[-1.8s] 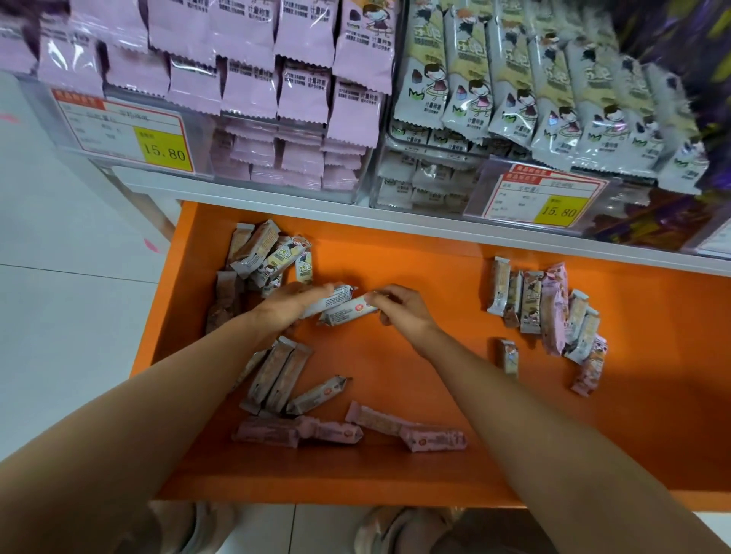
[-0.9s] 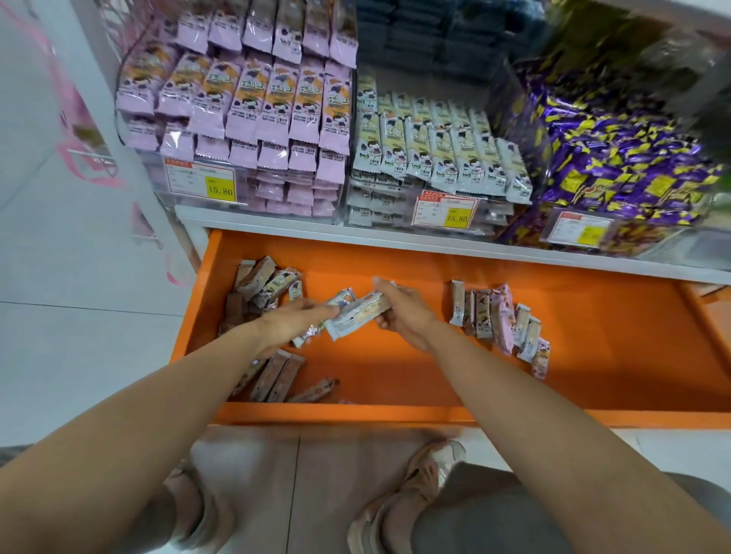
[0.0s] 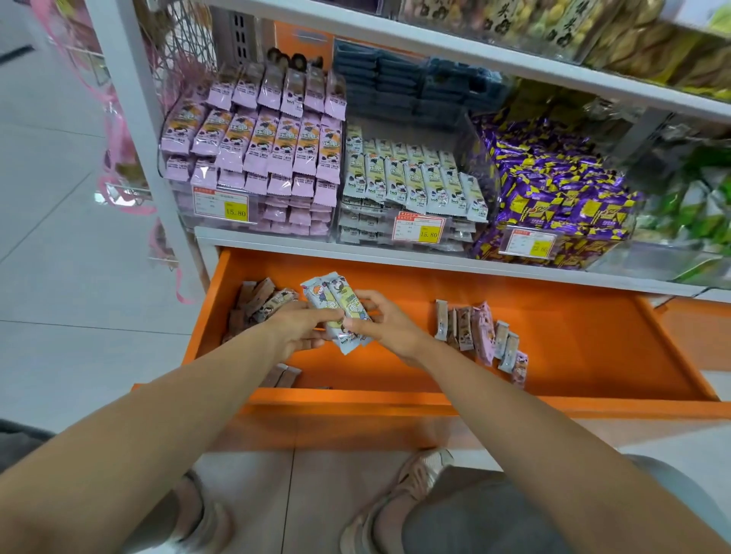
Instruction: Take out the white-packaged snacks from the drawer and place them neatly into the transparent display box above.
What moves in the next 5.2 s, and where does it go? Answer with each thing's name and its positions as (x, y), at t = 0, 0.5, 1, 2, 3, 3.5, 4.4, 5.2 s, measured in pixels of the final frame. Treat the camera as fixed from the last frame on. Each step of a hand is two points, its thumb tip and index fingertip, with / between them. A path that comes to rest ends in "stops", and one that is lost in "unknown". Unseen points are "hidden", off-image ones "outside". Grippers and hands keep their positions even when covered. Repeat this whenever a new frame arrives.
white snack packet: (323, 305) (319, 304) (344, 322) (359, 300) (401, 149) (390, 146) (372, 140) (372, 140)
white snack packet: (346, 302) (375, 317) (366, 325) (379, 298) (416, 144) (406, 143) (390, 142) (390, 142)
left hand: (346, 314)/(339, 313) (333, 307)/(328, 306) (361, 326)/(352, 324) (373, 284)/(356, 292) (337, 189)/(339, 155) (326, 194)/(332, 156) (245, 296)/(248, 287) (219, 333)/(225, 297)
right hand: (343, 324)/(347, 296) (381, 315)/(381, 295) (370, 304)/(380, 289) (377, 330)/(380, 286) (406, 150)/(426, 141) (363, 129)/(387, 137) (298, 247)/(293, 262) (254, 348)/(264, 345)

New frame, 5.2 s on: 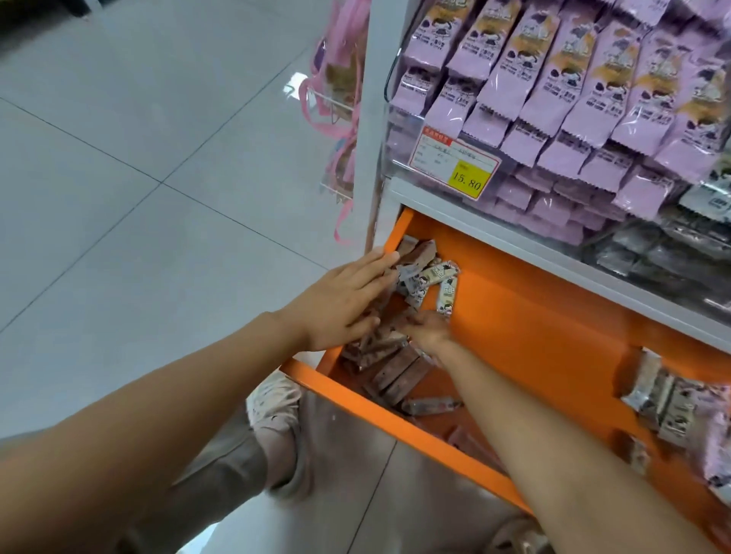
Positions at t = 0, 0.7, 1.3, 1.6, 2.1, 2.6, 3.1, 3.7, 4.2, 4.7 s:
white snack packet: (385, 342) (496, 347) (520, 372) (521, 372) (517, 333) (533, 337) (533, 342) (575, 341) outside outside
white snack packet: (447, 295) (447, 295) (447, 295) (474, 328) (483, 341) (507, 338) (506, 347) (539, 338) (687, 380) outside
white snack packet: (435, 274) (435, 274) (435, 274) (435, 274) (465, 291) (477, 337) (487, 356) (483, 365) stops
left hand: (375, 317)/(391, 271) (450, 320)/(463, 302) (458, 327)/(466, 310) (473, 347)/(490, 324) (457, 324)/(466, 307) (449, 350)/(458, 344) (471, 337)/(482, 330) (563, 324)/(532, 321) (727, 316)/(661, 328) (720, 250)/outside
right hand: (393, 324)/(403, 322) (503, 334)/(507, 339) (521, 358)/(524, 347) (512, 368)/(541, 352) (483, 357)/(494, 325) (504, 358)/(525, 332) (508, 364)/(539, 342) (539, 367)/(562, 325) (682, 419)/outside outside

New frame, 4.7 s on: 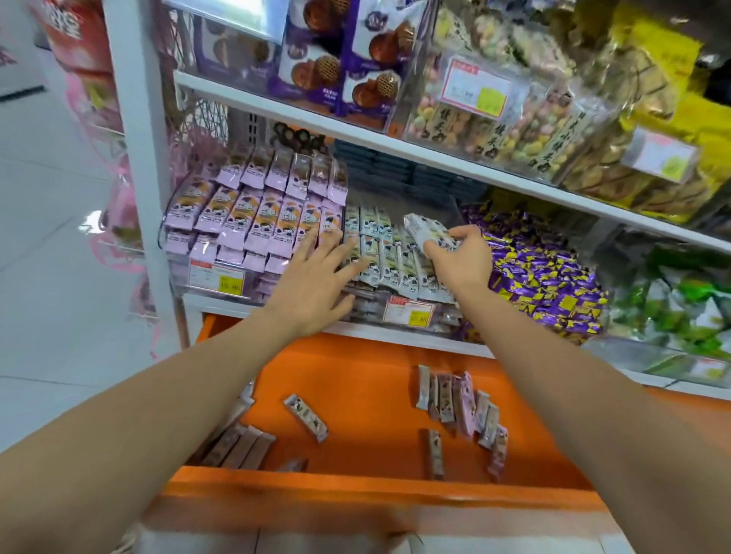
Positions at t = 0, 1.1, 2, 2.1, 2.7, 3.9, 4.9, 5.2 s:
orange drawer: (405, 417) (405, 417) (410, 441) (408, 446) (409, 462) (419, 459) stops
white snack packet: (437, 235) (415, 232) stops
white snack packet: (424, 236) (399, 228) stops
white snack packet: (423, 387) (423, 387) (423, 387) (423, 387) (423, 387) (378, 420) (358, 440) (354, 438)
white snack packet: (434, 395) (434, 395) (434, 395) (434, 395) (434, 395) (396, 436) (381, 445) (377, 444)
white snack packet: (445, 399) (445, 399) (445, 399) (445, 399) (445, 415) (407, 436) (389, 436) (386, 432)
left hand: (356, 293)/(368, 256) (345, 333)/(351, 318) (366, 427)/(376, 401) (362, 436)/(372, 413) (363, 458)/(371, 440) (377, 433)/(368, 421) (366, 446)/(351, 448) (359, 444)/(342, 424)
right hand: (428, 241)/(451, 233) (381, 288)/(382, 306) (434, 398)/(440, 385) (430, 405)/(439, 386) (429, 435)/(439, 414) (399, 449)/(403, 423) (395, 460)/(392, 417) (381, 451)/(389, 429)

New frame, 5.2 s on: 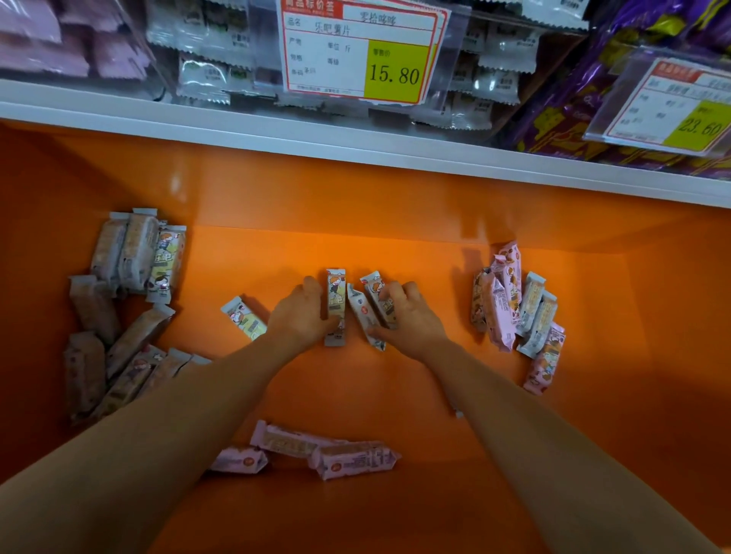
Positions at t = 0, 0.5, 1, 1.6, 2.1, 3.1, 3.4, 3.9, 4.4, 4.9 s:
white snack packet: (335, 306) (339, 279) (339, 279) (337, 289) (335, 298) outside hidden hidden hidden hidden
white snack packet: (364, 316) (392, 314) (394, 339) (380, 326) (376, 300) (303, 129) outside outside outside outside
white snack packet: (379, 299) (407, 300) (408, 300) (392, 314) (394, 296) (361, 156) outside outside outside outside
left hand: (338, 317)/(316, 290) (363, 315)/(388, 292) (387, 315)/(395, 294) (361, 314)/(371, 287) (341, 312)/(322, 310) (146, 143)/(155, 133) outside outside outside outside
right hand: (369, 325)/(383, 297) (412, 323)/(414, 296) (412, 321)/(418, 295) (384, 354)/(403, 309) (379, 324)/(405, 294) (302, 278)/(422, 105) outside outside outside outside

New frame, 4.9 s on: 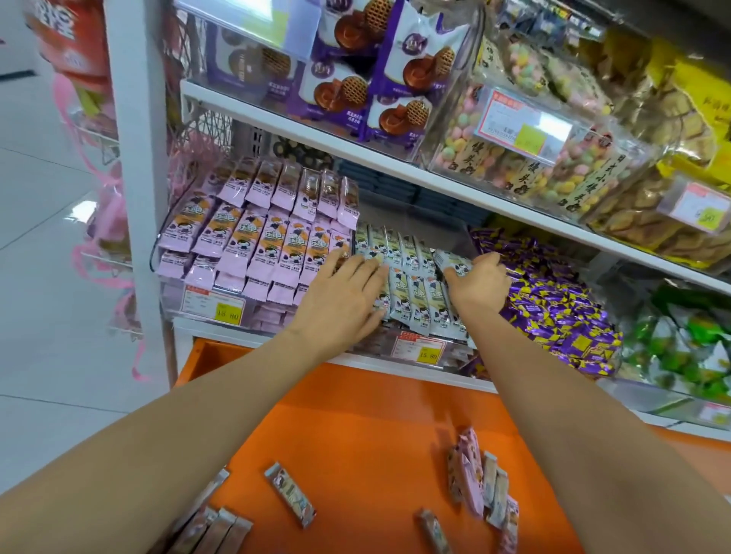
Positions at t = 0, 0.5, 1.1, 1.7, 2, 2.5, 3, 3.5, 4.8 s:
white snack packet: (290, 493) (290, 493) (290, 493) (290, 493) (290, 493) (287, 476) (317, 460) (329, 463) (338, 443)
white snack packet: (233, 426) (233, 426) (233, 426) (233, 426) (233, 426) (233, 426) (238, 418) (289, 457) (323, 444)
left hand: (379, 307)/(374, 268) (366, 303)/(371, 270) (366, 298)/(368, 269) (350, 377)/(358, 360) (271, 466)/(277, 438) (233, 470)/(239, 441) (244, 464)/(239, 425) (290, 472)/(289, 456) (323, 431)/(319, 440)
right hand: (449, 266)/(482, 264) (434, 269)/(460, 268) (435, 274)/(441, 270) (413, 344)/(405, 356) (330, 442)/(325, 443) (287, 523)/(284, 474) (315, 494)/(311, 467) (331, 488)/(331, 463) (316, 477)/(338, 431)

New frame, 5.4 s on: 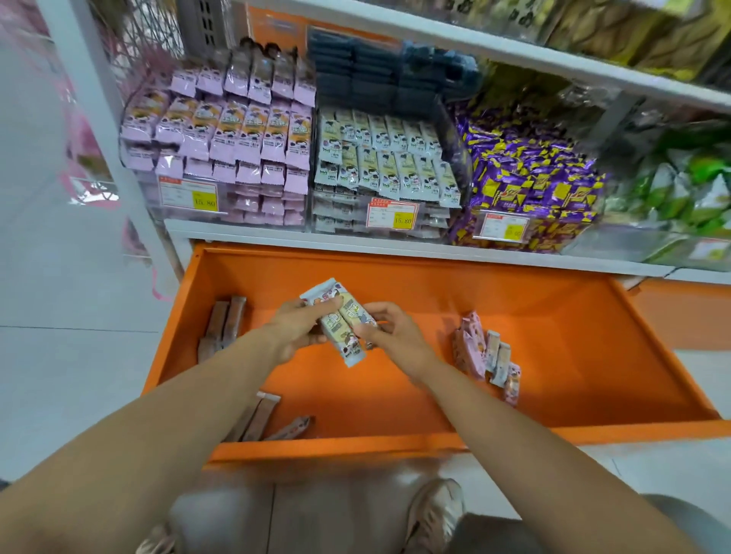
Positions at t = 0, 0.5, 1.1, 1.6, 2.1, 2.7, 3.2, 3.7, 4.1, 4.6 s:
white snack packet: (355, 314) (368, 336) (358, 293) (445, 178) (369, 146) (368, 144) (367, 144) hidden hidden hidden
white snack packet: (335, 327) (332, 348) (339, 297) (422, 180) (351, 145) stops
white snack packet: (207, 348) (207, 348) (207, 348) (207, 348) (207, 348) (207, 348) (207, 348) (207, 348) (217, 357) (222, 322)
left hand: (343, 303)/(338, 308) (350, 325)/(343, 329) (356, 284)/(344, 295) (362, 175)/(357, 165) (322, 191)/(327, 152) (320, 186)/(325, 147) (237, 275)/(238, 265) (181, 339)/(183, 302) (178, 340)/(179, 300) (206, 339)/(193, 320)
right hand: (355, 327)/(361, 312) (375, 317)/(378, 295) (338, 334)/(362, 287) (427, 196)/(460, 173) (350, 150)/(386, 141) (345, 155)/(371, 138) (301, 249)/(299, 246) (223, 356)/(223, 335) (212, 349)/(213, 346) (227, 301)/(228, 308)

